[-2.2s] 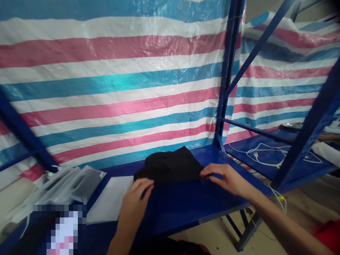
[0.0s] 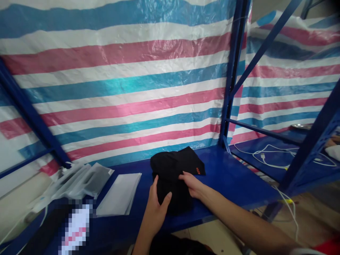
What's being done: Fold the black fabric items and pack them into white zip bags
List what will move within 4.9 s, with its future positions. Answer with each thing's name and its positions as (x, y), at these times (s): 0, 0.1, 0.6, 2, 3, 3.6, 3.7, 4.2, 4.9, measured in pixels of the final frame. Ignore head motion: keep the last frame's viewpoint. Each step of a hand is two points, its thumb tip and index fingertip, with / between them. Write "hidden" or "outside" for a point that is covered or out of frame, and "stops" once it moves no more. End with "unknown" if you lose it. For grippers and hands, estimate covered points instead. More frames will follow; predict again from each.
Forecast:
black sock with orange logo: (173, 186) (172, 186) (178, 193) (174, 197) (174, 195) (173, 193) (166, 184) (167, 181) (163, 186)
frosted white zip bag: (120, 194) (120, 194) (120, 194) (120, 194) (120, 194) (120, 194) (120, 194) (120, 194) (127, 184)
left hand: (168, 191)/(158, 175) (167, 192)/(157, 177) (174, 200)/(160, 181) (170, 210)/(173, 196) (173, 194)/(169, 188) (170, 191)/(170, 192) (163, 183)/(164, 188) (157, 180)/(160, 187) (129, 187)/(132, 184)
right hand: (175, 178)/(171, 173) (176, 180)/(173, 168) (184, 179)/(170, 178) (186, 216)/(175, 204) (176, 191)/(173, 186) (171, 177)/(167, 174) (169, 165)/(165, 162) (165, 188)/(160, 170) (168, 192)/(158, 177)

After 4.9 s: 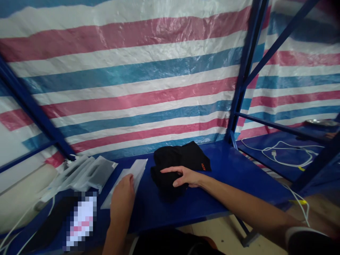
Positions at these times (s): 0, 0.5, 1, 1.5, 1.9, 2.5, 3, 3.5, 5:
black sock with orange logo: (167, 181) (168, 180) (174, 178) (175, 171) (166, 176) (164, 182) (167, 175) (166, 177) (163, 186)
frosted white zip bag: (130, 178) (146, 168) (159, 167) (161, 170) (167, 173) (160, 177) (162, 179) (164, 180) (164, 186)
left hand: (132, 181)/(135, 178) (154, 182)/(157, 167) (162, 187)/(170, 171) (167, 188)/(174, 169) (166, 175)/(161, 166) (155, 170)/(153, 168) (149, 181)/(145, 172) (148, 181)/(148, 179) (158, 183)/(157, 179)
right hand: (172, 188)/(162, 172) (169, 190)/(162, 173) (168, 180)/(164, 171) (167, 175)/(165, 165) (169, 175)/(163, 167) (166, 175)/(162, 172) (176, 181)/(176, 172) (179, 169)/(180, 169) (179, 168)/(179, 171)

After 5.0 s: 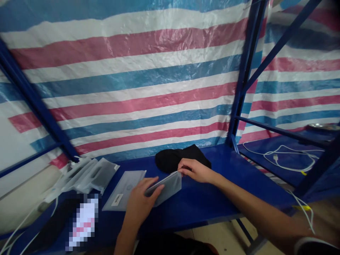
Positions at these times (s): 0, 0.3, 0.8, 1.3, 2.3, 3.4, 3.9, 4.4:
black sock with orange logo: (165, 188) (157, 183) hidden hidden hidden hidden hidden hidden
black sock with orange logo: (180, 155) (180, 155) (180, 155) (195, 176) (188, 187) (184, 183) (183, 183) (187, 200)
frosted white zip bag: (165, 188) (157, 182) (101, 174) (110, 177) stops
left hand: (160, 185)/(159, 182) (146, 173)/(150, 174) (129, 165)/(129, 160) (184, 216)/(177, 192) (174, 181)/(172, 179) (173, 171)/(166, 166) (175, 181)/(174, 173) (183, 231)/(189, 214)
right hand: (180, 171)/(180, 174) (182, 168)/(179, 166) (203, 176)/(198, 168) (232, 222)/(216, 196) (193, 199)/(185, 178) (187, 170)/(183, 162) (189, 191)/(181, 187) (203, 228)/(189, 211)

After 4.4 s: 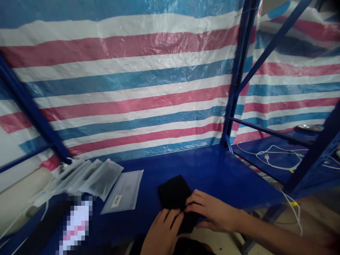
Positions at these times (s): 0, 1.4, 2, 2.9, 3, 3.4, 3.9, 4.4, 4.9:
black sock with orange logo: (178, 198) (178, 190) (174, 165) (175, 160) (175, 160) (177, 154) (173, 166) (173, 164) (177, 165)
frosted zip bag with barcode label: (124, 191) (124, 191) (131, 184) (145, 172) (145, 172) (146, 169) (154, 160) (155, 157) (161, 155)
left hand: (177, 231)/(184, 214) (170, 183)/(172, 182) (144, 177)/(145, 181) (160, 167)/(160, 168) (160, 167)/(160, 169) (157, 170)/(158, 167) (161, 170)/(164, 157) (161, 167)/(164, 155) (169, 168)/(176, 159)
right hand: (197, 228)/(184, 211) (179, 188)/(174, 181) (177, 161)/(177, 162) (180, 160)/(176, 156) (180, 160)/(177, 156) (180, 155)/(181, 152) (176, 162)/(176, 161) (174, 164)/(173, 159) (174, 161)/(178, 157)

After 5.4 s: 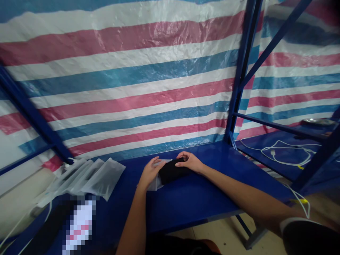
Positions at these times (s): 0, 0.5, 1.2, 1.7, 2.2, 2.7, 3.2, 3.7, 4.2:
frosted zip bag with barcode label: (157, 176) (154, 175) (166, 163) (168, 168) (171, 179) (170, 176) (170, 171) (171, 174) (174, 177)
left hand: (163, 161)/(159, 157) (163, 165)/(164, 163) (169, 160)/(166, 155) (169, 164)/(167, 160) (165, 160)/(166, 161) (169, 162)/(167, 159) (168, 161)/(167, 158) (166, 159)/(167, 160) (175, 166)/(172, 159)
right hand: (176, 165)/(178, 159) (175, 163)/(179, 163) (176, 161)/(180, 148) (177, 160)/(179, 149) (176, 165)/(174, 161) (176, 162)/(174, 160) (178, 156)/(182, 155) (175, 164)/(174, 159) (171, 171)/(167, 159)

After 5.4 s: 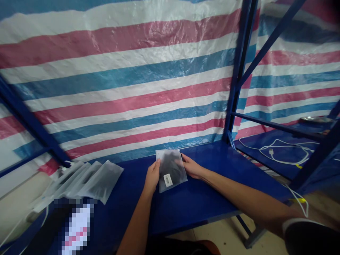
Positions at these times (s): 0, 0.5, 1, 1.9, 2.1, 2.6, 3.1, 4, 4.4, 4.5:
black sock with orange logo: (170, 168) (175, 172) (167, 166) (174, 165) (174, 165) (174, 164) (134, 173) (122, 179) stops
frosted zip bag with barcode label: (171, 170) (174, 172) (164, 167) (172, 164) (175, 166) (174, 164) (130, 177) (109, 187) stops
filled frosted zip bag: hidden hidden hidden hidden hidden hidden (59, 183) (65, 177) (139, 154) (160, 161)
left hand: (161, 159)/(165, 160) (171, 162)/(171, 159) (166, 160)/(164, 158) (166, 163)/(166, 161) (170, 167)/(171, 166) (163, 162)/(162, 162) (123, 175)/(119, 179) (78, 176)/(73, 184) (140, 157)/(141, 157) (158, 164)/(159, 164)
right hand: (174, 162)/(173, 157) (171, 166)/(170, 159) (174, 161)/(170, 161) (177, 164)/(173, 156) (173, 167)/(167, 163) (181, 157)/(179, 157) (184, 158)/(181, 154) (181, 164)/(179, 162) (180, 163)/(178, 154) (180, 163)/(178, 151)

